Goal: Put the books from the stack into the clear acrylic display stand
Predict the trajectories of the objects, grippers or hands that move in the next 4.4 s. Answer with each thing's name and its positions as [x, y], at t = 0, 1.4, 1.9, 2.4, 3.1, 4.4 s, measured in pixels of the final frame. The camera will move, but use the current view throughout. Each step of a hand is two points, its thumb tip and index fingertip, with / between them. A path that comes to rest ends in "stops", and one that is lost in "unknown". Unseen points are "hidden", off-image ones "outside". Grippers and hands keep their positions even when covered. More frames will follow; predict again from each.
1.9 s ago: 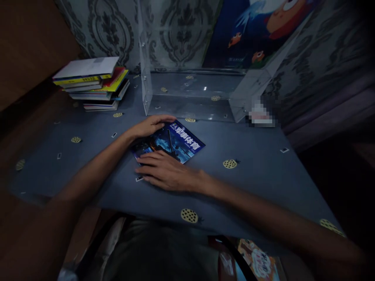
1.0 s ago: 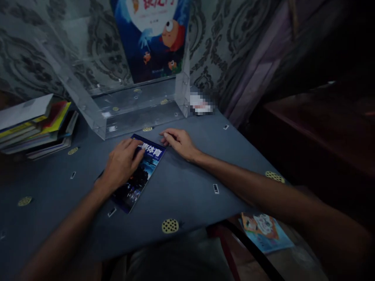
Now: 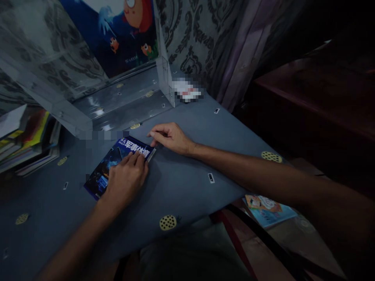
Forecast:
dark blue military sports book: [120, 170] [125, 171] [122, 172] [120, 174] [118, 170] [132, 121]
left hand: [145, 161]/[144, 160] [118, 150]/[119, 151] [123, 152]/[125, 148] [113, 149]/[113, 143] [104, 142]/[107, 144] [110, 141]/[118, 139]
right hand: [149, 134]/[148, 141] [141, 140]/[137, 142] [143, 214]/[140, 218] [136, 204]/[131, 197] [138, 176]/[133, 150] [152, 120]/[153, 119]

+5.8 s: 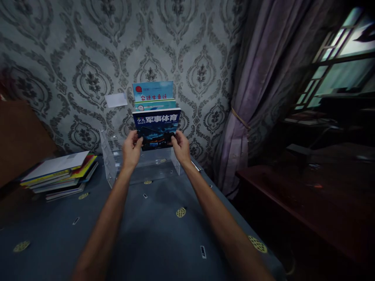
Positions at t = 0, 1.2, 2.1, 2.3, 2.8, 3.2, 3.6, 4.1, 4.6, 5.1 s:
dark blue military sports book: [157, 130] [159, 144] [159, 145] [159, 144] [159, 144] [159, 144] [159, 145] [153, 146] [131, 149] [122, 149]
left hand: [144, 137]/[142, 133] [146, 146]/[148, 149] [146, 149]/[147, 147] [145, 149]/[146, 147] [146, 149]/[147, 148] [146, 149]/[147, 150] [145, 150]/[147, 150] [138, 151]/[141, 149] [117, 154]/[120, 153] [108, 153]/[109, 151]
right hand: [171, 136]/[169, 133] [173, 144]/[170, 140] [179, 141]/[174, 134] [177, 141]/[173, 137] [174, 143]/[171, 141] [174, 143]/[170, 140] [174, 143]/[170, 141] [167, 145]/[164, 140] [147, 158]/[144, 146] [138, 161]/[136, 148]

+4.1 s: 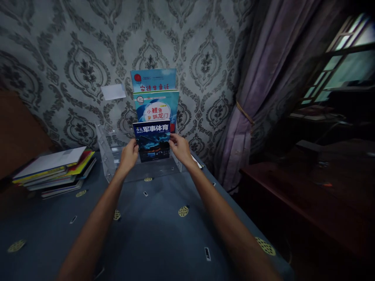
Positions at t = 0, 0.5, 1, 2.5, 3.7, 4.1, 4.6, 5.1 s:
dark blue military sports book: [153, 141] [129, 144] [119, 145] [116, 146] stops
thin white booklet: [52, 161] [52, 161] [52, 161] [52, 161] [52, 161] [47, 162] [49, 164] [51, 201]
left hand: [136, 146]/[140, 145] [115, 150]/[118, 148] [105, 149]/[106, 147] [99, 148]/[100, 151] [98, 153]/[100, 149] [80, 162]/[70, 154] [65, 168]/[71, 165] [60, 212]/[71, 202]
right hand: [168, 141]/[164, 135] [147, 154]/[144, 141] [137, 157]/[134, 143] [136, 154]/[131, 145] [136, 152]/[131, 146] [142, 164]/[136, 160] [140, 203]/[131, 207] [140, 206]/[131, 211]

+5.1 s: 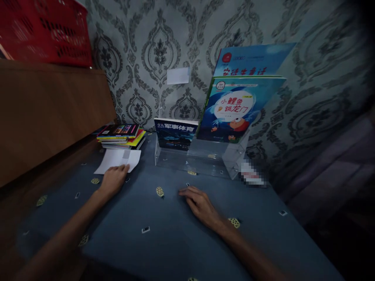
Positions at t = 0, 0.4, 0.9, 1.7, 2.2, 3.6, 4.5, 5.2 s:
thin white booklet: [118, 161] [132, 182] [162, 205] [163, 207] [164, 205] [164, 204] [163, 198] [163, 202]
left hand: [122, 172]/[128, 167] [134, 199]/[143, 192] [174, 221]/[174, 211] [151, 182]/[156, 174] [150, 182]/[154, 174] [166, 210]/[173, 197] [148, 167]/[151, 168] [162, 202]/[168, 189]
right hand: [186, 196]/[176, 197] [184, 197]/[174, 196] [175, 207]/[167, 196] [165, 205]/[160, 190] [158, 185]/[154, 176] [168, 230]/[164, 202] [165, 231]/[161, 207] [179, 208]/[174, 199]

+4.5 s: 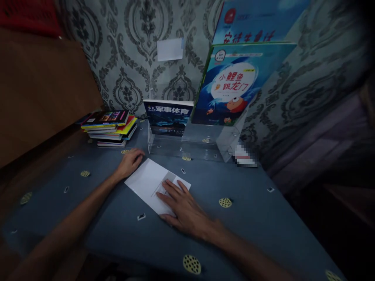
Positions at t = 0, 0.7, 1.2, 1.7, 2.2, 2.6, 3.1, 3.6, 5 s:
thin white booklet: [158, 186] [157, 190] [156, 191] [171, 179] [173, 178] [172, 191] stops
left hand: [141, 156]/[145, 156] [158, 190]/[163, 176] [142, 211]/[167, 198] [155, 181]/[157, 184] [160, 166]/[158, 167] [153, 175]/[153, 167] [153, 178]/[154, 169] [167, 181]/[172, 173] [158, 176]/[159, 168]
right hand: [162, 216]/[157, 195] [174, 193]/[170, 185] [175, 191]/[170, 188] [193, 168]/[177, 180] [185, 180]/[180, 182] [185, 179]/[191, 187] [156, 174]/[154, 163] [183, 169]/[173, 163] [163, 244]/[150, 232]

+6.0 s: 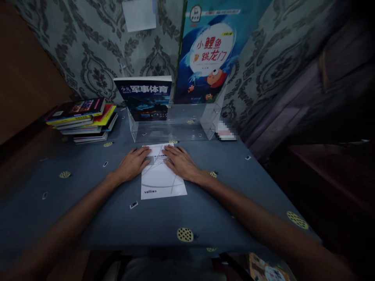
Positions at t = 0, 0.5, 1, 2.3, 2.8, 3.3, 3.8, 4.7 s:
black book with colorful cover: [77, 109] [77, 109] [77, 109] [77, 109] [78, 108] [79, 110] [83, 119] [93, 139]
left hand: [149, 160]/[152, 152] [151, 157]/[154, 150] [152, 160]/[154, 150] [150, 159]/[152, 150] [111, 122]/[107, 116] [100, 113]/[95, 112] [87, 130]/[93, 123] [82, 153]/[92, 142]
right hand: [165, 160]/[161, 152] [169, 159]/[168, 149] [171, 160]/[170, 151] [180, 197]/[170, 156] [180, 194]/[170, 158] [179, 191]/[171, 159] unknown

